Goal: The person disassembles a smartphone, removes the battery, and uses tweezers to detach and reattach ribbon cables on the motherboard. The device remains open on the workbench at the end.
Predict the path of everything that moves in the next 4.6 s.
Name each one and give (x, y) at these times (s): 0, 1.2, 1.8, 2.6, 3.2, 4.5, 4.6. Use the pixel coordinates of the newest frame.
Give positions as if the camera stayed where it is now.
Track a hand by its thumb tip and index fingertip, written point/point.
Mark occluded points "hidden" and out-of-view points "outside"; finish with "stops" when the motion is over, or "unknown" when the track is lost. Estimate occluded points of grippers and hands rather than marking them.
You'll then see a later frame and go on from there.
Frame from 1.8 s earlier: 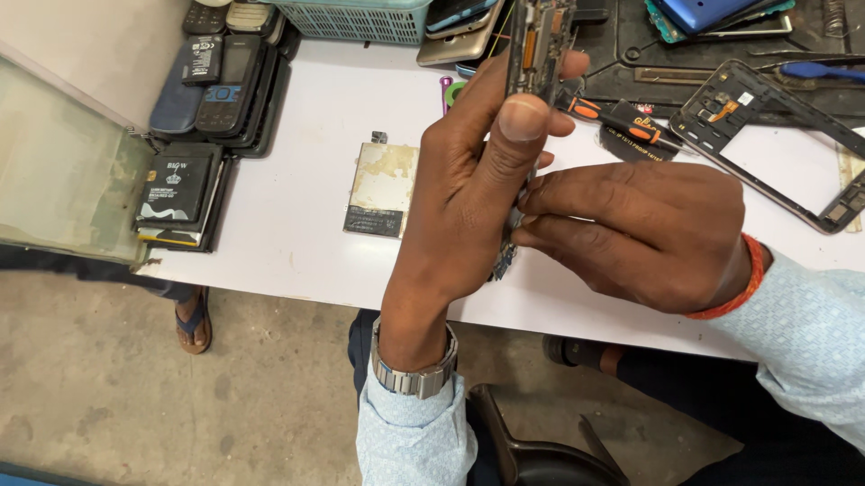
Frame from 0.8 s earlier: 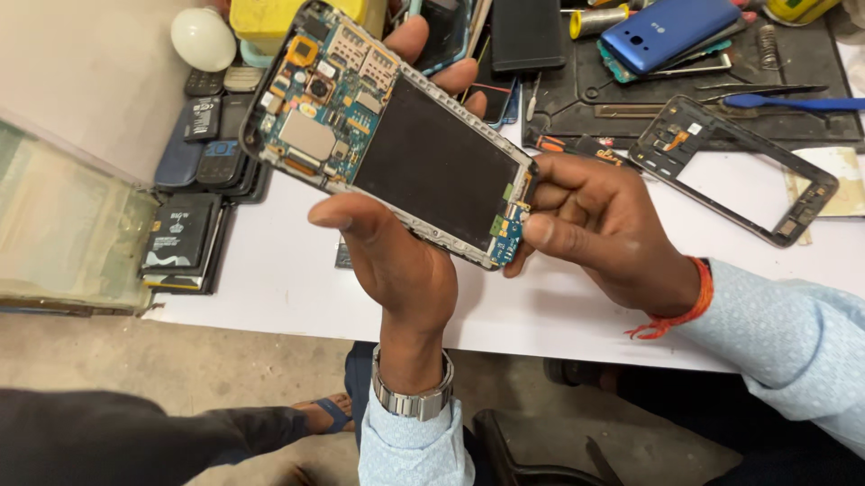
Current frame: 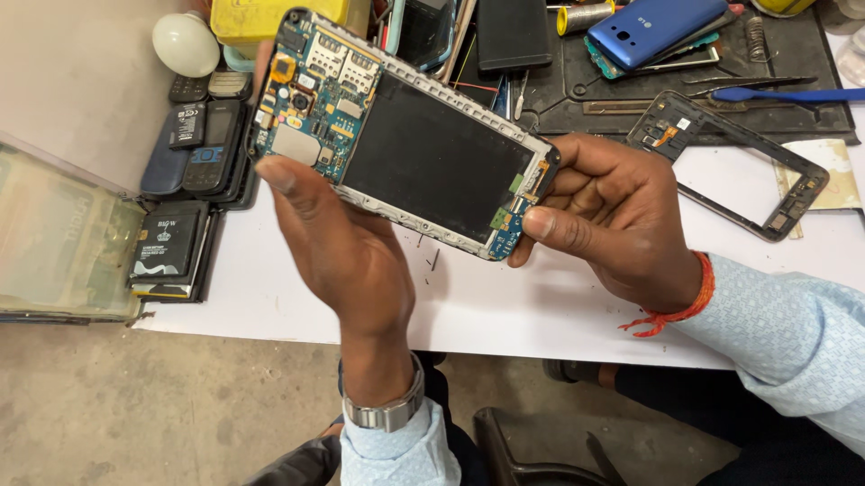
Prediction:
opened smartphone with exposed circuit boards: (403, 138) (485, 263) (497, 253) (495, 259) (504, 264) stops
left hand: (258, 178)/(295, 85) (437, 241)/(437, 232) (551, 248)/(538, 238) (549, 259)/(546, 260) (570, 264)/(554, 277) (564, 261)/(548, 268) (570, 264)/(555, 270)
right hand: (534, 220)/(509, 179) (577, 238)/(541, 200) (571, 240)/(553, 216) (575, 245)/(555, 223) (586, 267)/(546, 224) (590, 268)/(545, 221) (592, 271)/(545, 225)

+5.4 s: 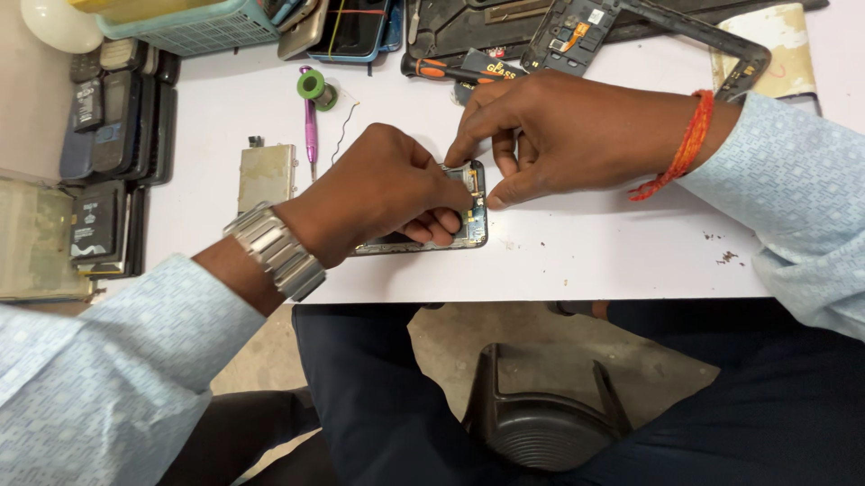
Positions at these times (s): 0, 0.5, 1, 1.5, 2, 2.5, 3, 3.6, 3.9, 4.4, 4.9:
left hand: (463, 201)/(452, 210) (421, 131)/(412, 140) (415, 122)/(400, 160) (409, 162)/(381, 187) (433, 213)/(409, 194) (435, 214)/(411, 195) (435, 214)/(411, 198) (435, 216)/(411, 196) (462, 256)/(422, 212) (451, 206)/(422, 209) (455, 210)/(423, 213)
right hand: (497, 205)/(444, 161) (492, 247)/(452, 172) (495, 245)/(455, 178) (508, 208)/(463, 177) (497, 208)/(465, 183) (490, 206)/(466, 186) (482, 194)/(462, 181) (495, 201)/(466, 169) (506, 249)/(443, 189) (496, 232)/(452, 179) (496, 237)/(449, 179)

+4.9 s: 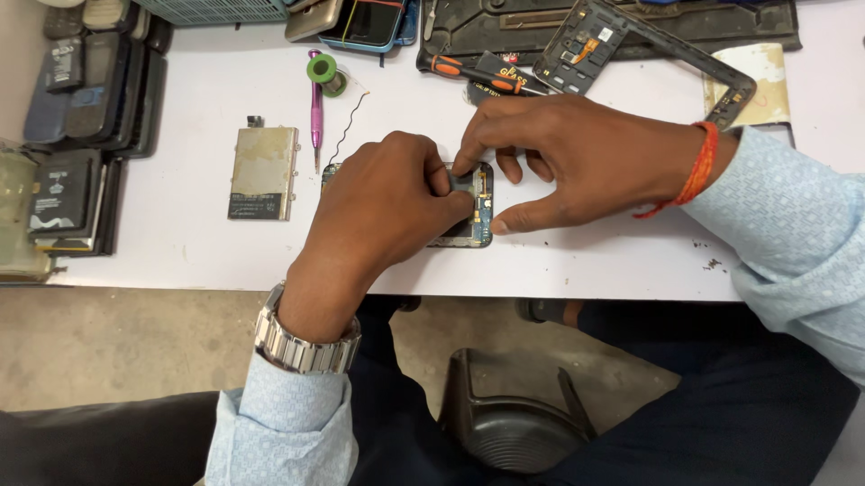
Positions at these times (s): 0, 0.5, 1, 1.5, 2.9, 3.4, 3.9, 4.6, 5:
left hand: (463, 206)/(429, 208) (454, 212)/(450, 191) (453, 217)/(466, 191) (463, 204)/(440, 200) (470, 196)/(437, 187) (464, 208)/(444, 187) (467, 205)/(436, 181) (478, 198)/(426, 174) (479, 199)/(431, 185)
right hand: (503, 235)/(460, 175) (509, 234)/(464, 183) (493, 189)/(485, 149) (490, 171)/(488, 140) (490, 180)/(488, 152) (493, 181)/(488, 154) (492, 180)/(486, 156) (498, 175)/(488, 152) (500, 174)/(489, 151)

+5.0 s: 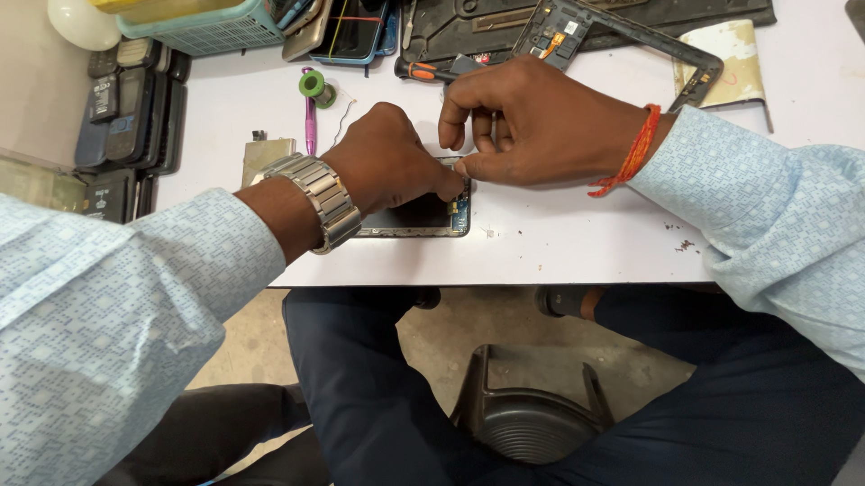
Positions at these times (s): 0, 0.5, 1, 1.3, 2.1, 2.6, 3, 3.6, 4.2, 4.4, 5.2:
left hand: (459, 194)/(415, 183) (427, 206)/(424, 188) (445, 197)/(429, 192) (439, 201)/(424, 197) (441, 198)/(427, 198) (450, 200)/(430, 196) (445, 201)/(431, 195) (443, 198)/(434, 187) (445, 202)/(439, 191) (446, 199)/(438, 185) (429, 195)/(427, 182)
right hand: (471, 169)/(461, 148) (466, 172)/(461, 151) (465, 178)/(458, 156) (468, 181)/(461, 160) (464, 182)/(452, 169) (461, 183)/(451, 166) (462, 184)/(452, 167) (460, 186)/(450, 167) (460, 186)/(449, 166) (461, 186)/(450, 168) (475, 200)/(454, 181)

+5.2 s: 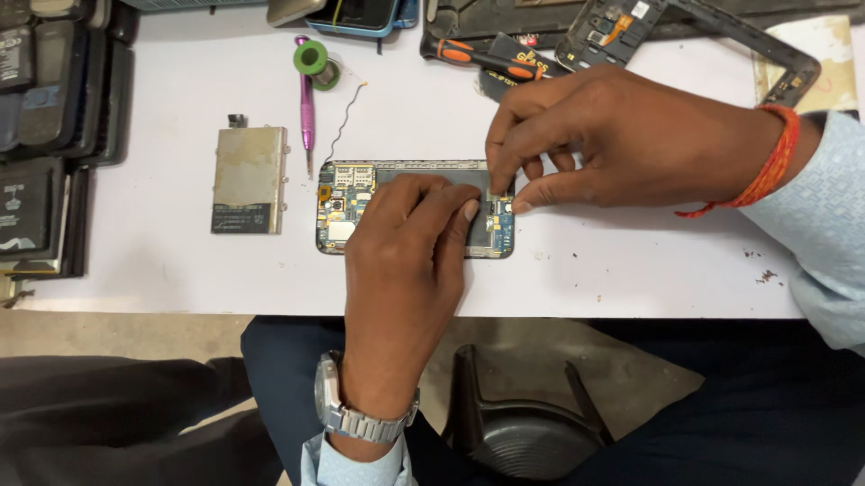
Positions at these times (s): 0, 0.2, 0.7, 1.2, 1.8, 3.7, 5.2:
opened smartphone with exposed circuit boards: (415, 208) (414, 209) (415, 208) (413, 208) (414, 206) (429, 199) (431, 196)
left hand: (470, 209)/(470, 193) (465, 206)/(464, 189) (463, 208)/(463, 189) (458, 206)/(462, 188) (457, 209)/(460, 194) (257, 262)/(261, 249) (248, 271)/(251, 261)
right hand: (524, 216)/(497, 191) (523, 216)/(501, 195) (509, 203)/(491, 191) (507, 209)/(488, 193) (520, 213)/(504, 200) (528, 207)/(513, 189) (533, 208)/(516, 187)

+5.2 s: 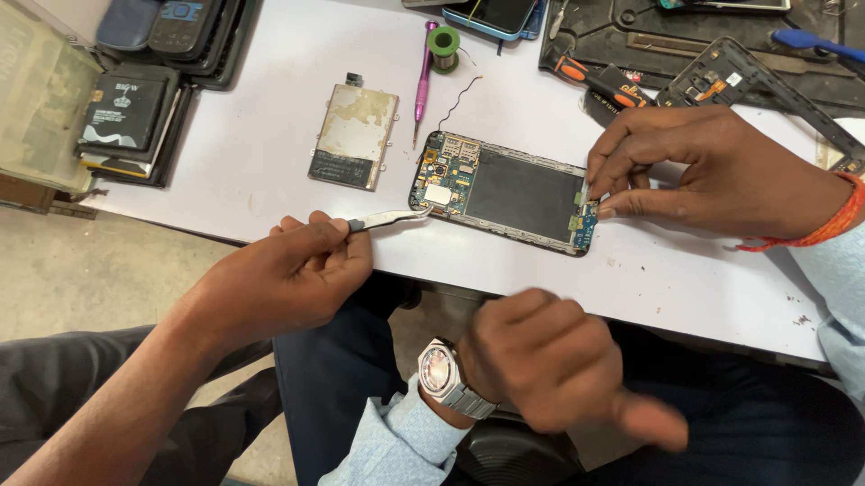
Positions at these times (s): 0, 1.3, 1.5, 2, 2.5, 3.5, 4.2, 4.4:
curved metal tweezers: (368, 221) (368, 221) (368, 221) (368, 221) (377, 227) (707, 331) (631, 254) (615, 226)
left hand: (323, 221)/(333, 212) (326, 226)/(338, 209) (332, 228)/(343, 219) (340, 224)/(342, 218) (355, 226)/(358, 217) (650, 365)/(667, 325) (434, 185)/(451, 124) (415, 159)/(443, 110)
right hand: (612, 221)/(601, 198) (610, 206)/(609, 199) (613, 207)/(611, 200) (562, 193)/(555, 140) (409, 235)/(407, 209) (753, 355)/(857, 250) (657, 251)/(597, 258) (634, 212)/(592, 232)

